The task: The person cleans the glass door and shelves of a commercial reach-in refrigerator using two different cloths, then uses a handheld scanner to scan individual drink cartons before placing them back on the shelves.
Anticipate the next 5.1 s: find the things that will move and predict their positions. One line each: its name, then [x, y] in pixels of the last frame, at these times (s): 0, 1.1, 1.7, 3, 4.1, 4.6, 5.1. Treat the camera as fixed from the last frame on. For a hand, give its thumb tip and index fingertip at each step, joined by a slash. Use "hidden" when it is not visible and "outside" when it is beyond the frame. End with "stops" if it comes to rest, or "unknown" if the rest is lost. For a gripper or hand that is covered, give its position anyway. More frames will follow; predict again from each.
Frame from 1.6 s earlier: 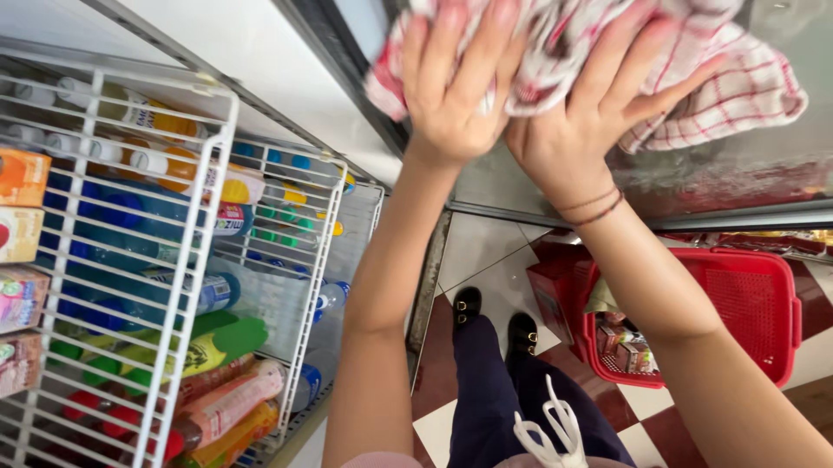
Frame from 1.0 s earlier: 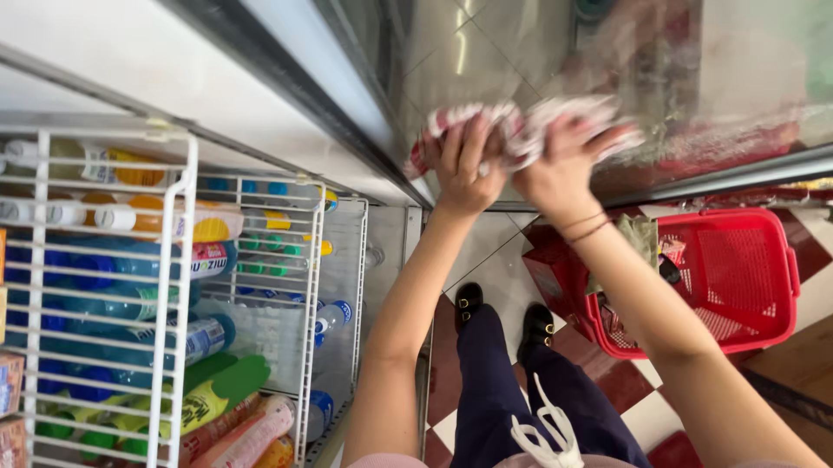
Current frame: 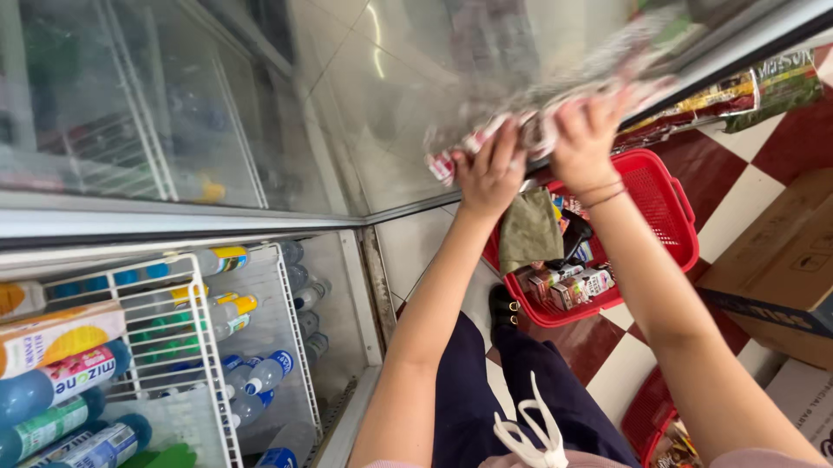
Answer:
red and white checkered cloth: [536, 127] [557, 118] [584, 236] [577, 239] stops
olive green cloth: [530, 230] [530, 230] [573, 158] [505, 211] [631, 238] [457, 288] [515, 274]
purple Nu Yogurt Tea carton: hidden hidden hidden [543, 192] [620, 183] [591, 257] [560, 307]
left hand: [523, 142]/[521, 128] [544, 138]/[564, 103] [544, 182]/[522, 151] [485, 216]/[479, 207] [610, 288]/[603, 246] [456, 304]/[457, 281] [511, 294]/[506, 263]
right hand: [542, 135]/[549, 115] [566, 160]/[587, 113] [579, 225]/[605, 202] [528, 183]/[574, 185] [621, 241]/[615, 184] [642, 250]/[568, 198] [578, 284]/[523, 243]

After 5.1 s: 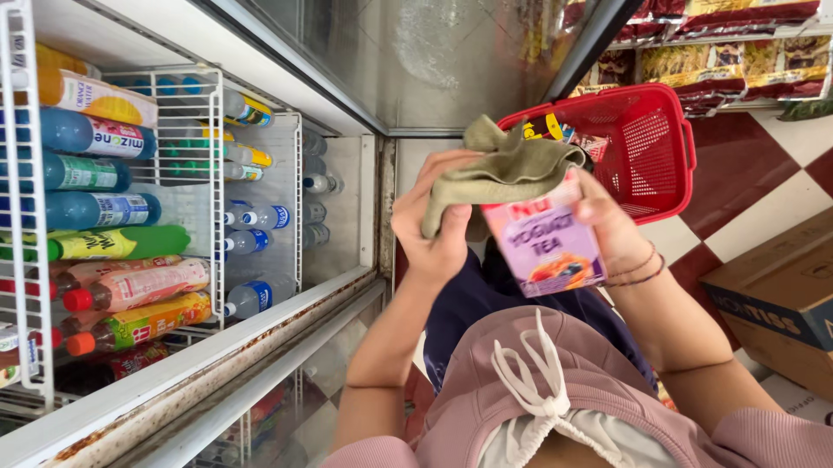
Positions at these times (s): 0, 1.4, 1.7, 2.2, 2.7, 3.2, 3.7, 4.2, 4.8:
red and white checkered cloth: [581, 184] [581, 184] [581, 184] [581, 184] [581, 184] [581, 184] [581, 184] [529, 164] [540, 152]
olive green cloth: [505, 172] [554, 153] [567, 237] [574, 144] [558, 204] [541, 176] [578, 64] [559, 60] [559, 60]
purple Nu Yogurt Tea carton: [547, 237] [557, 232] [589, 163] [562, 213] [647, 151] [626, 144] [713, 168] [662, 199] [650, 186]
left hand: [496, 207]/[498, 171] [543, 223]/[538, 172] [555, 279]/[562, 243] [529, 214]/[523, 154] [501, 234]/[521, 191] [467, 156]/[503, 132] [559, 90]/[562, 68] [540, 147]/[543, 111] [539, 157]/[559, 121]
right hand: [573, 212]/[524, 160] [589, 165]/[539, 133] [663, 142]/[559, 131] [584, 179]/[544, 156] [683, 165]/[684, 73] [567, 182]/[680, 100] [789, 187]/[718, 140] [685, 214]/[668, 184] [714, 184]/[675, 144]

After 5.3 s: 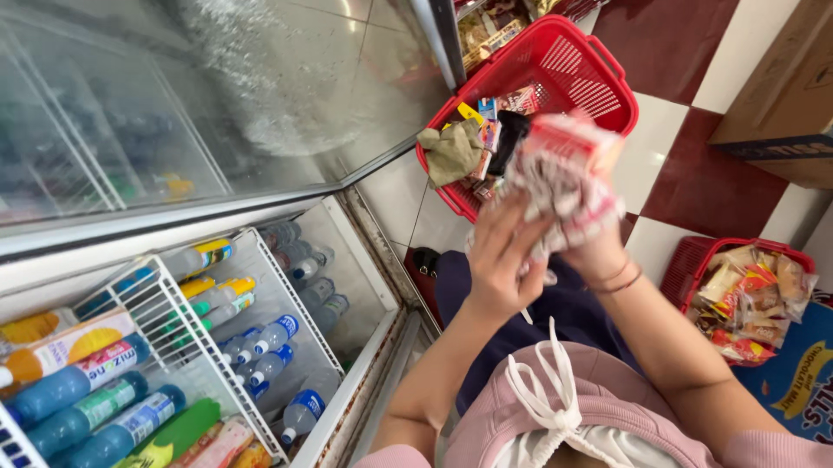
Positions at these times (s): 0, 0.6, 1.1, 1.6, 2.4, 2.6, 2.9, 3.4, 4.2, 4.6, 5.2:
red and white checkered cloth: [562, 202] [440, 202] [403, 249] [466, 272] [441, 251] [439, 228] [463, 220] [482, 206] [479, 229] stops
purple Nu Yogurt Tea carton: [570, 156] [518, 220] [494, 194] [497, 182] [523, 191] [536, 194] [583, 127] [620, 143] [632, 164] [608, 159] [556, 183]
black handheld barcode scanner: [509, 135] [509, 135] [509, 135] [509, 135] [509, 135] [509, 135] [509, 135] [509, 135] [504, 139] [506, 119] [468, 394]
left hand: [540, 246]/[540, 208] [493, 223]/[467, 175] [472, 260]/[433, 226] [501, 274]/[471, 233] [525, 287]/[468, 229] [498, 263]/[477, 226] [484, 230]/[470, 207] [502, 215]/[477, 185] [497, 168]/[488, 167] [496, 184]/[481, 155] [531, 364]/[510, 336]
right hand: [563, 185]/[550, 153] [512, 239]/[482, 166] [521, 203]/[475, 151] [523, 205]/[474, 131] [570, 196]/[520, 139] [509, 250]/[510, 147] [539, 161]/[640, 101] [607, 143]/[643, 117] [623, 160]/[654, 135] [594, 162]/[633, 121] [536, 193]/[570, 128]

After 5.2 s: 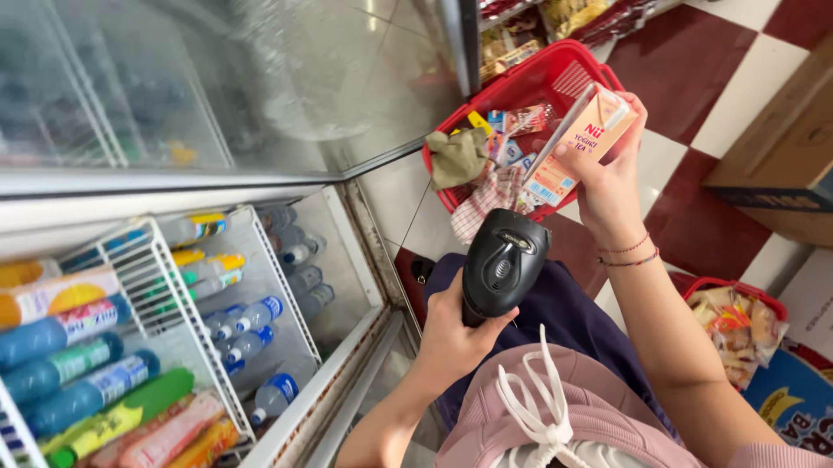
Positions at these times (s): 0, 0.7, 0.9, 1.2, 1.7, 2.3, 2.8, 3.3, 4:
purple Nu Yogurt Tea carton: [581, 146] [400, 267] [333, 394] outside outside hidden hidden hidden hidden
black handheld barcode scanner: [502, 264] [326, 466] outside outside outside hidden hidden hidden hidden
left hand: [518, 308]/[503, 281] outside/[367, 439] outside outside outside unknown
right hand: [559, 151]/[609, 94] [387, 277]/[394, 216] [324, 404]/[316, 341] outside outside unknown

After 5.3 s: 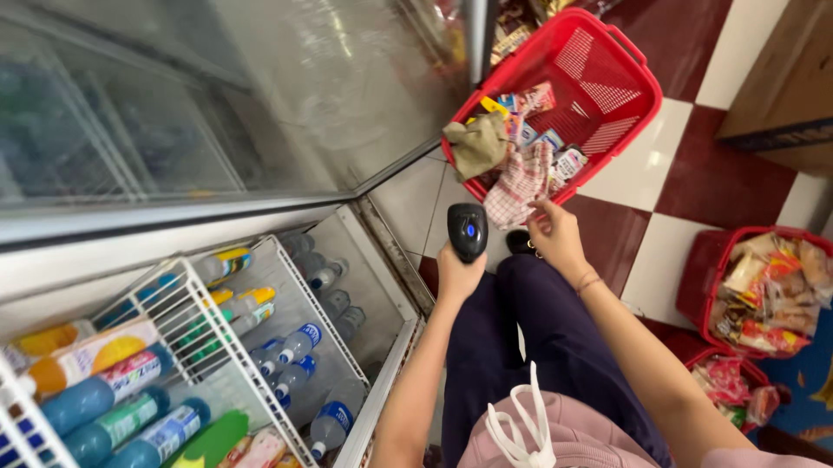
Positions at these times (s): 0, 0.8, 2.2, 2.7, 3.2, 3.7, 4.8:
purple Nu Yogurt Tea carton: hidden [527, 90] [511, 94] [528, 177] [460, 286] outside hidden
black handheld barcode scanner: [467, 230] [499, 97] [500, 176] [511, 328] [492, 452] outside hidden
left hand: [480, 248]/[471, 237] [516, 112]/[506, 106] [520, 178]/[490, 143] [535, 360]/[516, 336] outside/[496, 464] outside unknown
right hand: [529, 219]/[527, 204] [524, 81]/[529, 88] [524, 112]/[525, 71] [560, 193]/[498, 141] [486, 297]/[422, 251] outside unknown

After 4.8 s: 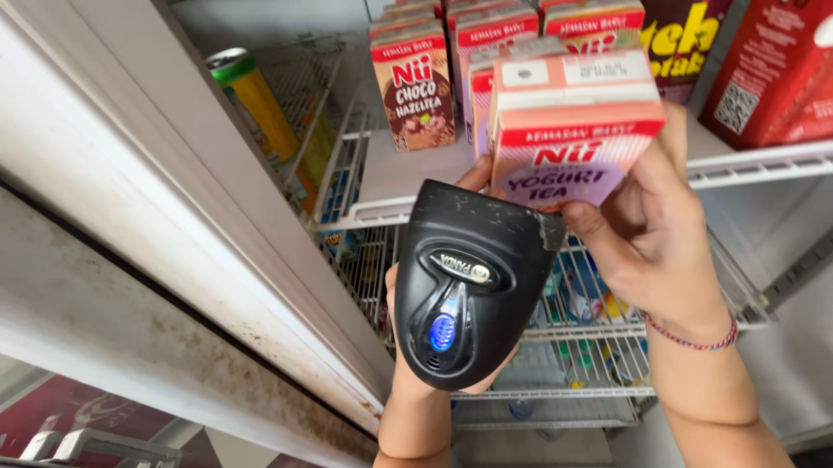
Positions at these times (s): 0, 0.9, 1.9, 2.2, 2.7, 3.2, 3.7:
purple Nu Yogurt Tea carton: [573, 137] [542, 102] [533, 105] [530, 111] [531, 112] [533, 107] [571, 114]
black handheld barcode scanner: [469, 283] [450, 207] [431, 199] [439, 205] [455, 196] [455, 184] [564, 352]
left hand: [486, 269]/[490, 182] [491, 252]/[488, 191] [483, 235]/[467, 136] [481, 250]/[471, 175] [487, 249]/[480, 207] [500, 237]/[492, 204] [626, 378]/[626, 358]
right hand: [562, 205]/[583, 118] [551, 155]/[558, 80] [539, 148]/[551, 74] [539, 155]/[544, 92] [543, 163]/[555, 90] [543, 156]/[578, 78] [762, 317]/[820, 294]

